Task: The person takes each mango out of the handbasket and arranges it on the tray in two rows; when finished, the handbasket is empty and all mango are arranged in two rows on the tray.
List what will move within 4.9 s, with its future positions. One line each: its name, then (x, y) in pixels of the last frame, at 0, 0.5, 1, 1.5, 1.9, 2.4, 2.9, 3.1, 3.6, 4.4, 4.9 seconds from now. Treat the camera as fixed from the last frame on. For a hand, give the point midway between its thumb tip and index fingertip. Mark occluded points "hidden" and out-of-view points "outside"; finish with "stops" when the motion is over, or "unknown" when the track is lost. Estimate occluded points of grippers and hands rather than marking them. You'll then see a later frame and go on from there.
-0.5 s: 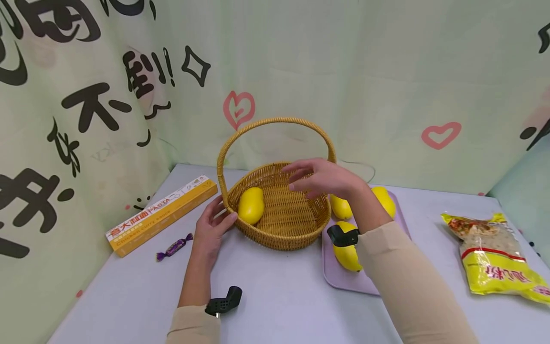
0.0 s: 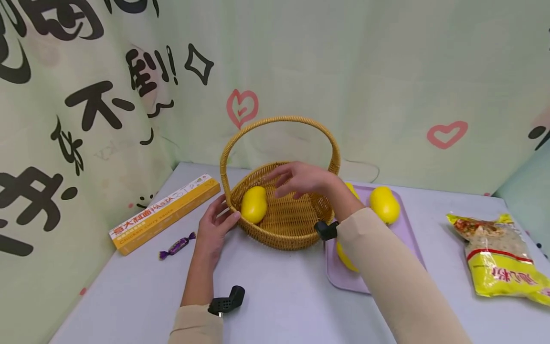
yellow mango: (253, 204) (253, 204) (254, 206) (259, 209) (262, 211) (266, 212) (270, 202) (272, 200) (280, 200) (307, 211) (318, 211)
right hand: (276, 188) (265, 189) (262, 198) (270, 203) (270, 206) (271, 208) (276, 198) (278, 195) (287, 195) (312, 206) (326, 206)

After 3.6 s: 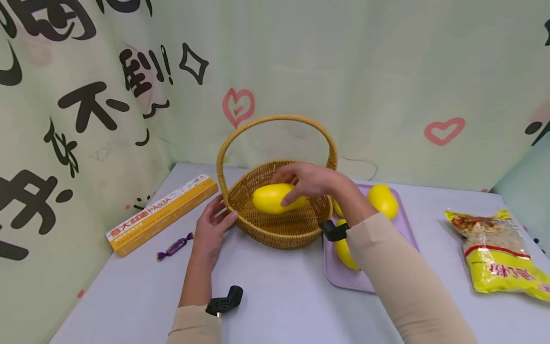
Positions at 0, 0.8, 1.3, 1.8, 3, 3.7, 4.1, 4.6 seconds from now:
yellow mango: (278, 199) (304, 210) (316, 210) (335, 214) (388, 239) (403, 259) (399, 268) (400, 266)
right hand: (284, 194) (310, 204) (324, 205) (347, 209) (397, 226) (408, 243) (403, 252) (403, 251)

